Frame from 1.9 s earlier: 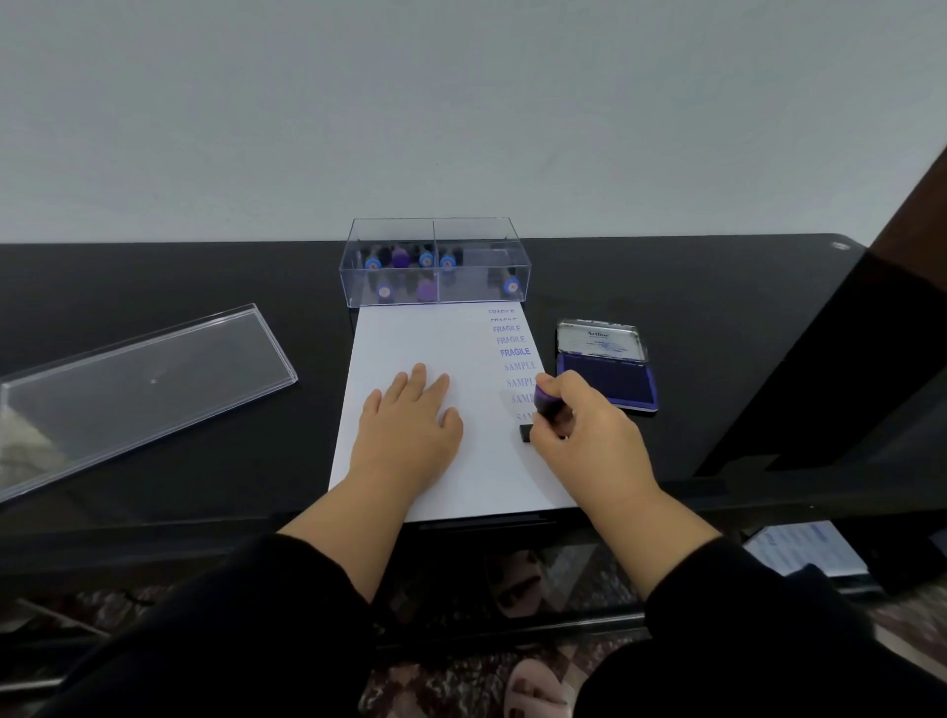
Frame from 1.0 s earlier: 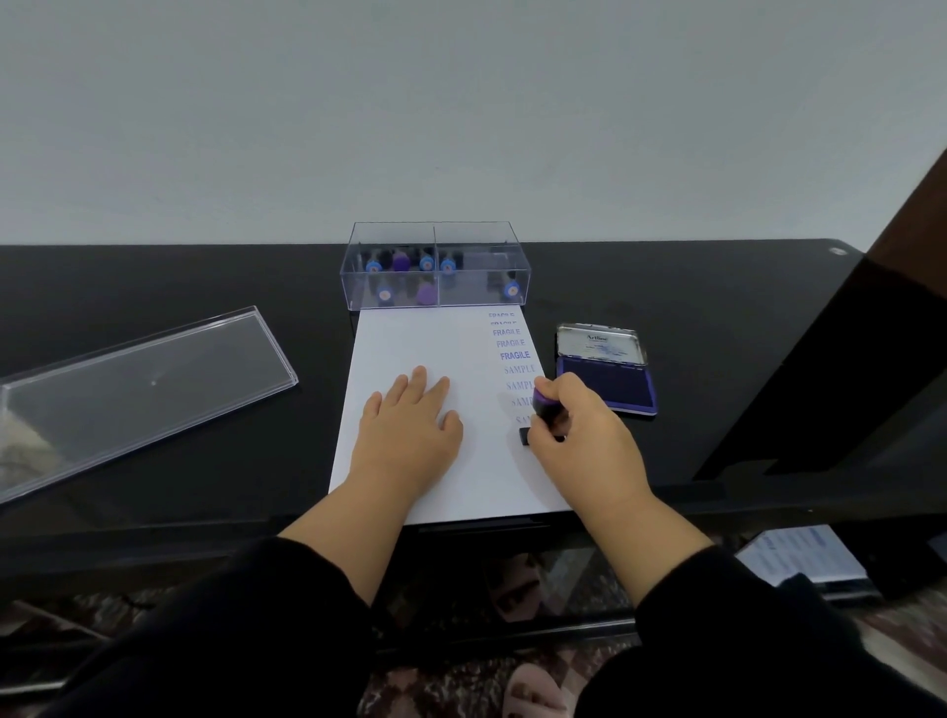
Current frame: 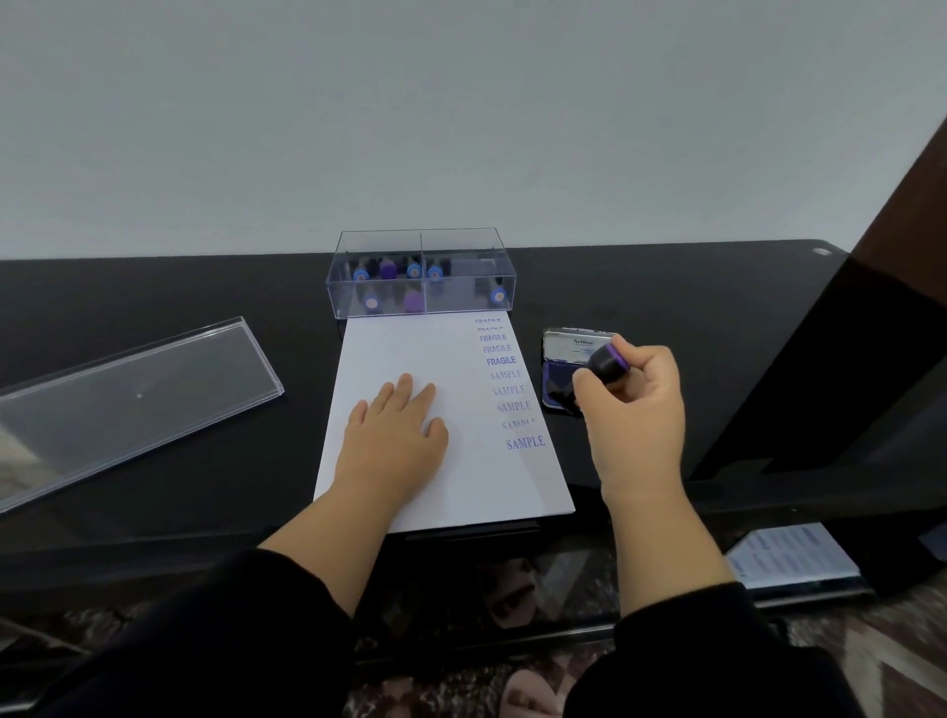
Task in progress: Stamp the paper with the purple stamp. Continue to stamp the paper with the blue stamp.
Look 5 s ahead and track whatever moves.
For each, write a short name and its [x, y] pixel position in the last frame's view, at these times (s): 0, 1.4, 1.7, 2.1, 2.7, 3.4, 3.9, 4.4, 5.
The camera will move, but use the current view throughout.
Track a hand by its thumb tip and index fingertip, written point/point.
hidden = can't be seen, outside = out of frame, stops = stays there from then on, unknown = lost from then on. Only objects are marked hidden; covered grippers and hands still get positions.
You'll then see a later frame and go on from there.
purple-capped rubber stamp: [599, 370] [541, 247] [501, 228] [478, 245] [470, 268] [461, 273] [473, 289] stops
left hand: [431, 413]/[427, 373] [415, 302]/[414, 270] [405, 259]/[399, 232] stops
right hand: [574, 371]/[601, 345] [526, 243]/[546, 197] [486, 224]/[496, 198] [473, 244]/[459, 233] [461, 271]/[449, 264] [454, 274]/[445, 268] [465, 282]/[455, 284] [464, 278]/[456, 279] [432, 246]/[436, 261]

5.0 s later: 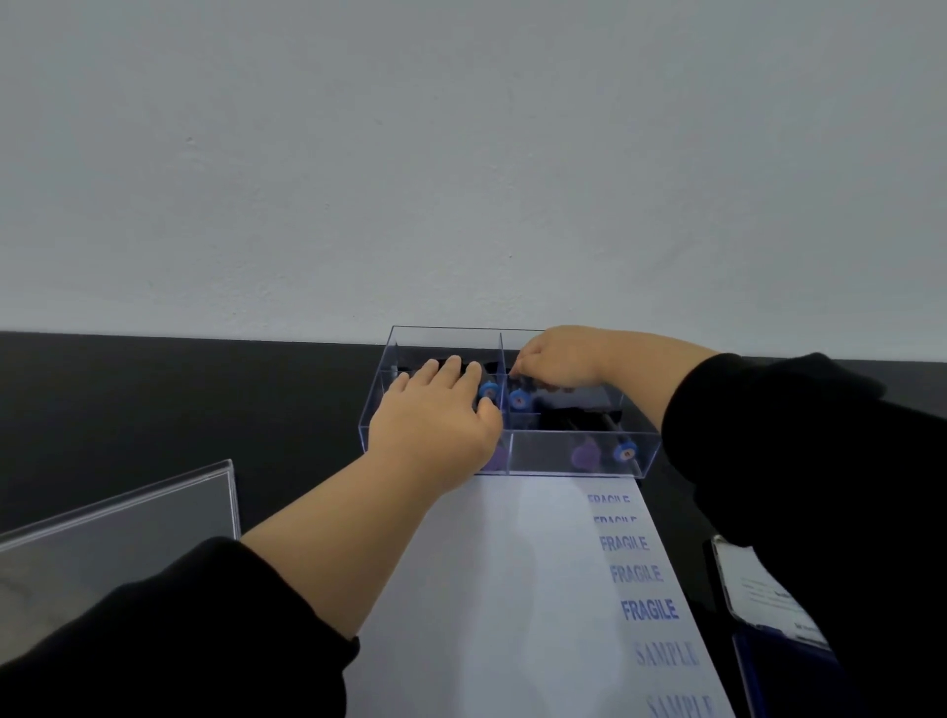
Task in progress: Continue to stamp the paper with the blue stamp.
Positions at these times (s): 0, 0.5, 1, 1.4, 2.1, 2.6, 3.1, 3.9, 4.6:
blue-capped rubber stamp: [521, 394] [522, 394] [542, 318] [628, 361] outside [941, 700] [893, 699] outside outside
left hand: [479, 389]/[475, 348] [478, 390]/[473, 347] [482, 390]/[468, 348] [492, 390]/[478, 344] outside/[533, 646] outside/[533, 638] outside/[533, 641] outside/[525, 633] outside/[521, 634]
right hand: [521, 362]/[521, 379] [513, 366]/[524, 387] [533, 313]/[532, 324] [618, 339]/[604, 354] outside [902, 695]/[924, 655] [876, 700]/[880, 662] outside outside

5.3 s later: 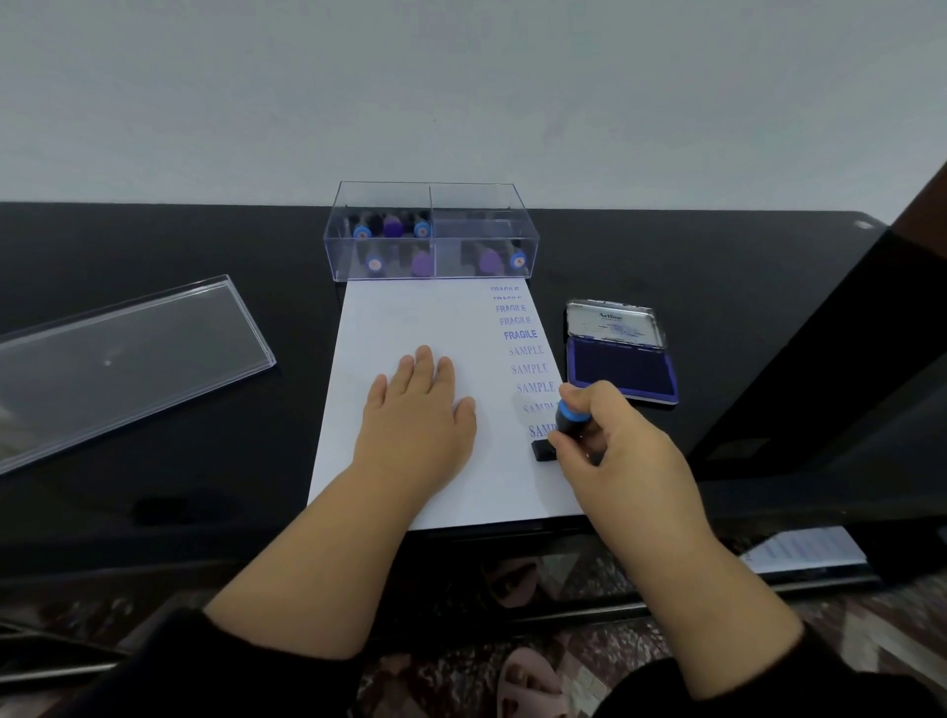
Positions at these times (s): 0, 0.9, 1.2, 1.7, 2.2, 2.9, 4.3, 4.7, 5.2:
blue-capped rubber stamp: [568, 425] [603, 399] [661, 370] [644, 364] [634, 365] [624, 364] [631, 333] [631, 335] [650, 346]
right hand: [553, 430]/[555, 403] [581, 401]/[602, 379] [631, 364]/[671, 339] [620, 362]/[652, 328] [609, 367]/[638, 332] [603, 367]/[626, 333] [628, 337]/[627, 309] [628, 340]/[630, 310] [632, 350]/[646, 325]

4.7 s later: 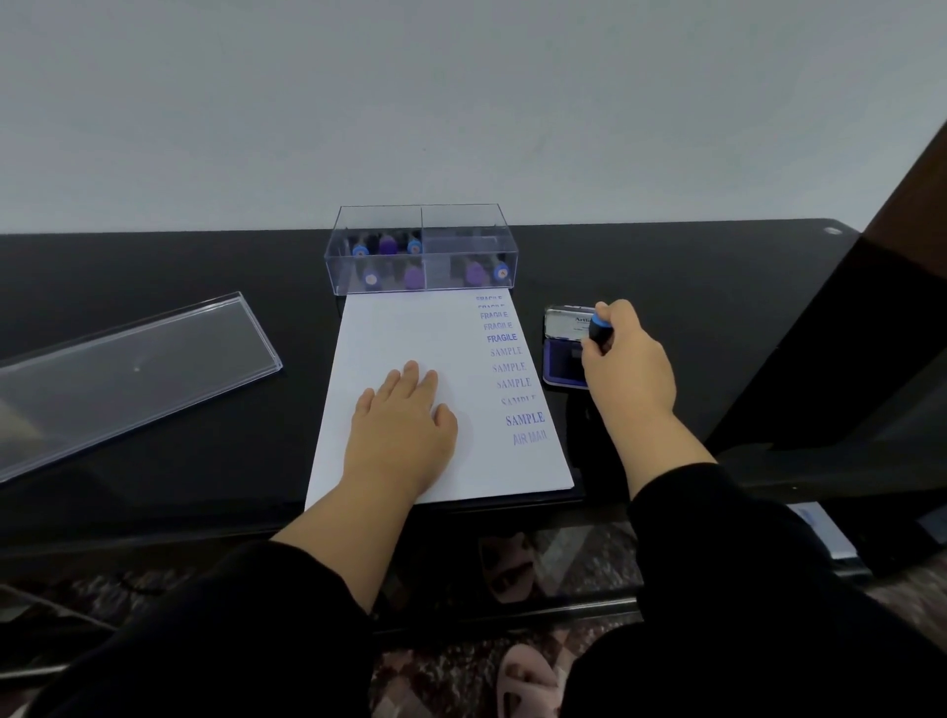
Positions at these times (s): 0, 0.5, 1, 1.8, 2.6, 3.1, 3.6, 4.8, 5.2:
blue-capped rubber stamp: [598, 333] [610, 341] [556, 420] [547, 430] [624, 380] [631, 381] [629, 379] [600, 331] [596, 335]
right hand: [595, 338]/[596, 311] [594, 345]/[606, 323] [542, 427]/[548, 409] [532, 434]/[533, 404] [611, 369]/[643, 350] [623, 365]/[651, 351] [618, 367]/[647, 344] [592, 334]/[596, 304] [592, 338]/[593, 314]

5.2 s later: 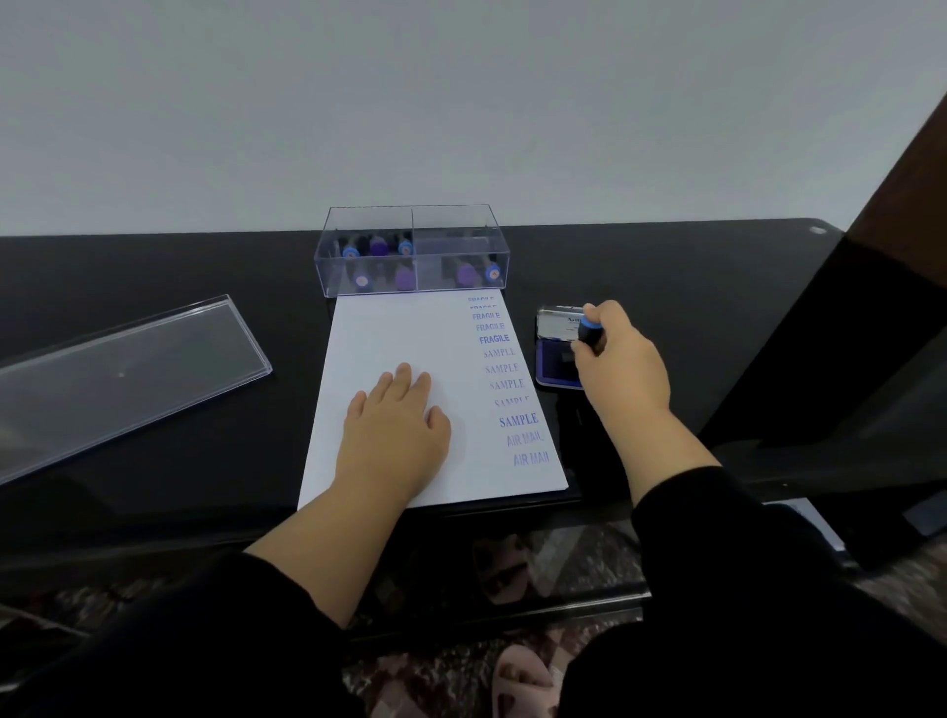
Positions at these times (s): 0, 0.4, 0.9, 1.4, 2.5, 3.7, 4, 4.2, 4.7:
blue-capped rubber stamp: [587, 336] [589, 336] [590, 336] [593, 355] [563, 439] [548, 456] [564, 437] [603, 411] [614, 405]
left hand: [428, 401]/[419, 360] [430, 401]/[420, 359] [429, 400]/[421, 359] [430, 400]/[419, 360] [437, 421]/[431, 372] stops
right hand: [584, 339]/[585, 315] [583, 341]/[584, 316] [585, 342]/[587, 318] [589, 360]/[593, 335] [539, 452]/[551, 433] [531, 461]/[531, 431] [542, 439]/[560, 425] [576, 408]/[604, 383] [587, 399]/[614, 378]

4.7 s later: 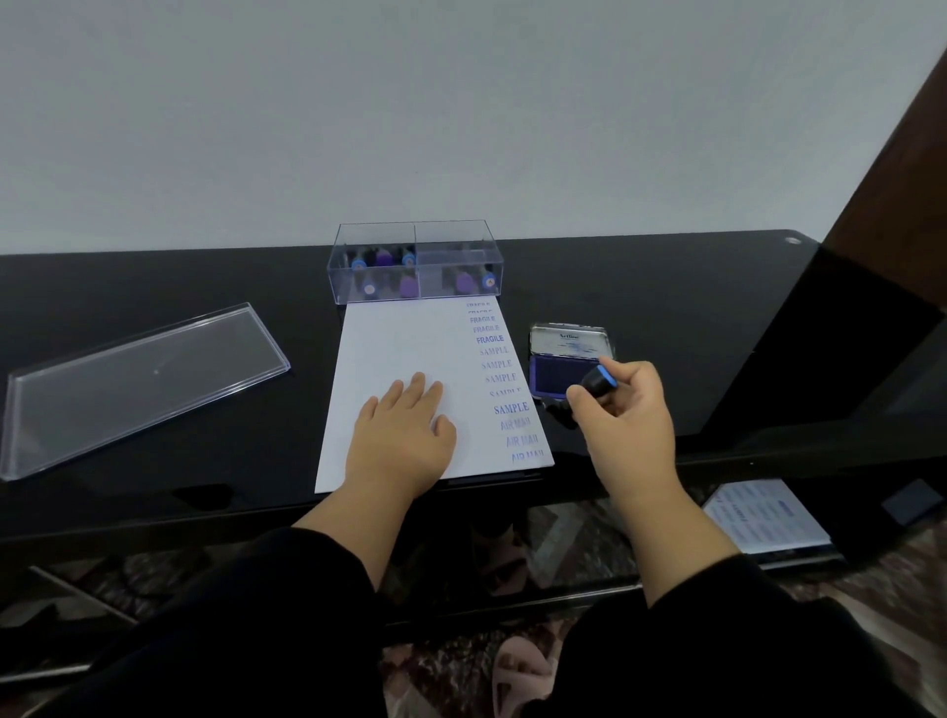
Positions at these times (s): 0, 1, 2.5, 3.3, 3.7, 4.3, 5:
blue-capped rubber stamp: [592, 386] [595, 383] [592, 381] [583, 347] [570, 333] [568, 343] [569, 343]
left hand: [437, 409]/[434, 371] [436, 410]/[434, 371] [437, 408]/[420, 367] [434, 382]/[422, 371] [427, 353]/[416, 326] [425, 355]/[415, 324] [404, 348]/[384, 320]
right hand: [569, 382]/[591, 363] [574, 379]/[598, 355] [572, 375]/[596, 349] [567, 345]/[585, 318] [560, 336]/[566, 311] [562, 344]/[563, 321] [564, 345]/[567, 322]

